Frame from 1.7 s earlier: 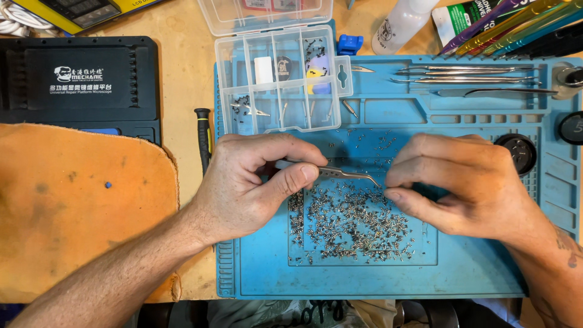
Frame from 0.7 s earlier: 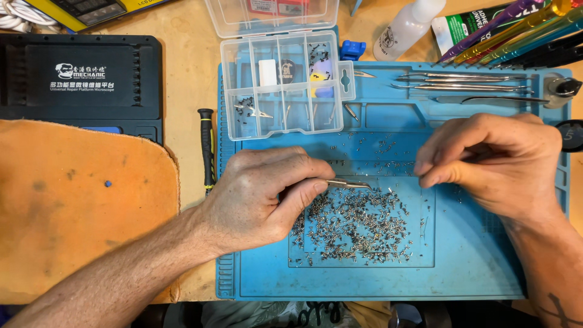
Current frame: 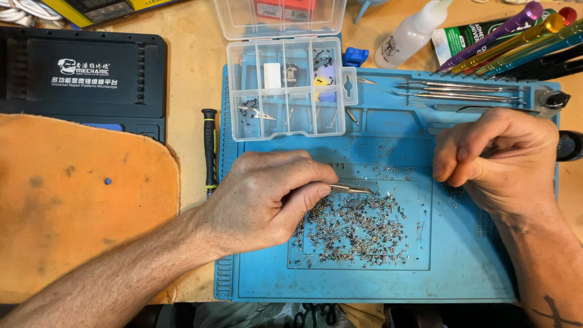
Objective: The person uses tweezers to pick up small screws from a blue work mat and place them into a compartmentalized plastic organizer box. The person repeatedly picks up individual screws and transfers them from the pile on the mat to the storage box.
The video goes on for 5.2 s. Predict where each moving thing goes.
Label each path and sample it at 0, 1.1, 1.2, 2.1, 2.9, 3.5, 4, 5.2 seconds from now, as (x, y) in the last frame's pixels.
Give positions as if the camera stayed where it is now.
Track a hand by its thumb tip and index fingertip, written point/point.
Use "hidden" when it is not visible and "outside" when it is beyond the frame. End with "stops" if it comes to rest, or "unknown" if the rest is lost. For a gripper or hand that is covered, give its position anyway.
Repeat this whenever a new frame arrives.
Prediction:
curved metal tweezers: (337, 188) (338, 189) (337, 190) (357, 222) (356, 218) (352, 194) (359, 191) (358, 189)
left hand: (325, 184)/(335, 181) (326, 186)/(335, 183) (327, 187)/(334, 184) (307, 210)/(317, 221) (312, 200)/(329, 213) (334, 193)/(341, 188) (340, 190)/(346, 186) (335, 181)/(346, 184)
right hand: (450, 172)/(470, 159) (451, 171)/(463, 160) (449, 170)/(462, 160) (414, 126)/(433, 123) (402, 81)/(402, 88) (397, 131)/(401, 137) (395, 131)/(401, 137) (391, 141)/(394, 145)

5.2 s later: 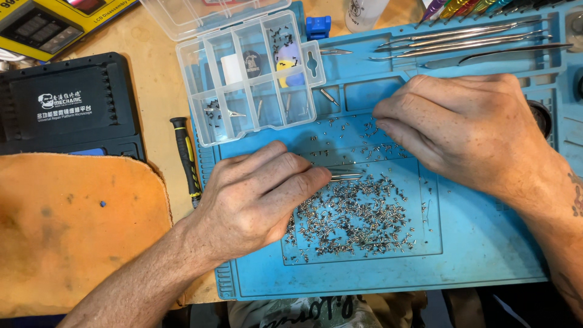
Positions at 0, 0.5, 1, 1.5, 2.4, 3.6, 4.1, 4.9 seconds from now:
curved metal tweezers: (338, 176) (339, 172) (235, 66) (352, 186) (347, 180) (348, 177) (347, 173) (247, 71)
left hand: (308, 172)/(325, 172) (308, 166)/(325, 167) (213, 70)/(222, 67) (327, 182)/(335, 178) (320, 182)/(331, 179) (318, 179)/(334, 175) (316, 176)/(331, 172) (225, 80)/(231, 72)

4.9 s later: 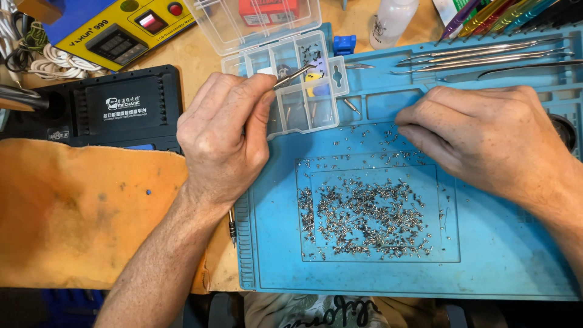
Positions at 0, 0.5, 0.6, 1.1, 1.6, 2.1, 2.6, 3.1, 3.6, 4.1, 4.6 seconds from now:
curved metal tweezers: (284, 80) (281, 87) (293, 105) (329, 150) (319, 139) (284, 78) (381, 189) (374, 185) (350, 165) (340, 157) (339, 155)
left hand: (266, 87)/(271, 81) (265, 92)/(269, 89) (276, 107)/(283, 100) (314, 145)/(325, 149) (305, 136)/(315, 139) (273, 90)/(275, 78) (358, 191)/(365, 183) (347, 184)/(360, 180) (339, 165)/(341, 160) (329, 155)/(335, 157) (323, 154)/(332, 153)
right hand: (405, 118)/(409, 122) (405, 123)/(407, 126) (397, 134)/(399, 124) (384, 154)/(386, 142) (383, 154)/(382, 143) (391, 142)/(388, 134) (410, 112)/(411, 108) (410, 113)/(412, 112) (404, 135)/(409, 127) (400, 160)/(400, 157) (419, 150)/(416, 158)

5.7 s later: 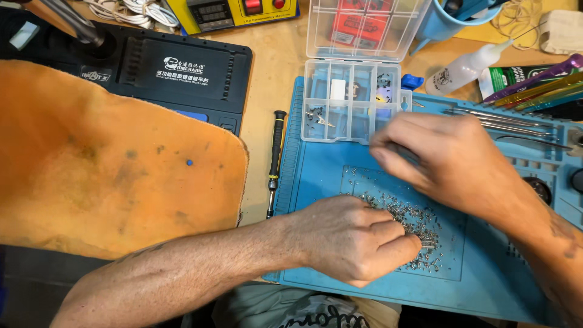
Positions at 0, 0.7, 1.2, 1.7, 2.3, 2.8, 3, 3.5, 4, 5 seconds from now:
curved metal tweezers: (424, 244) (427, 231) (429, 220) (421, 217) (422, 201) (421, 194) (426, 196) (452, 244) (463, 245) (412, 227)
left hand: (396, 237)/(394, 245) (395, 244)/(380, 241) (415, 218)/(414, 216) (406, 217)/(412, 212) (412, 198)/(417, 195) (416, 189)/(414, 186) (419, 193)/(418, 188) (434, 234)/(444, 236) (444, 248)/(451, 232) (406, 226)/(402, 217)
right hand: (379, 146)/(386, 155) outside unknown

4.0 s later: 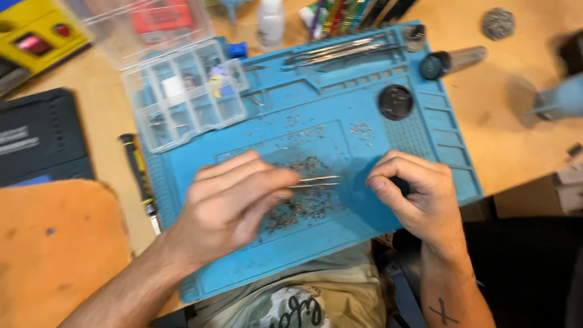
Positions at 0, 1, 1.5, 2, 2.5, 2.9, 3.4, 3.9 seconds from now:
curved metal tweezers: (308, 182) (282, 187) (297, 172) (299, 166) (293, 159) stops
left hand: (289, 194)/(296, 176) (271, 189)/(269, 182) (283, 179)/(287, 168) (285, 167)/(287, 163) (281, 163)/(283, 156) stops
right hand: (370, 177)/(374, 188) outside (344, 160)/(352, 168) stops

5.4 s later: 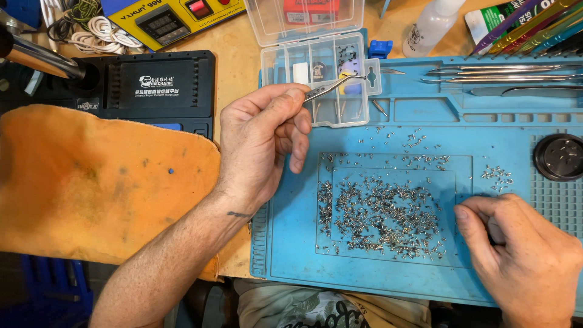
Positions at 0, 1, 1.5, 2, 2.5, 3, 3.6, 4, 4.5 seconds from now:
curved metal tweezers: (315, 93) (241, 94) (369, 189) (371, 183) (355, 170) (334, 146) (308, 112) (303, 118) (243, 95)
left hand: (297, 93)/(310, 93) (226, 91)/(236, 95) (358, 190)/(368, 184) (357, 183)/(369, 178) (343, 164)/(350, 162) (316, 139)/(324, 136) (288, 110)/(294, 103) (285, 115)/(291, 109) (225, 89)/(230, 87)
right hand: (468, 201)/(467, 213) (467, 208)/(469, 210) (464, 204)/(466, 214) (462, 204)/(462, 215) (459, 204)/(462, 212) (458, 202)/(460, 212) (456, 203)/(458, 211) (456, 203)/(458, 211) (461, 203)/(461, 211)

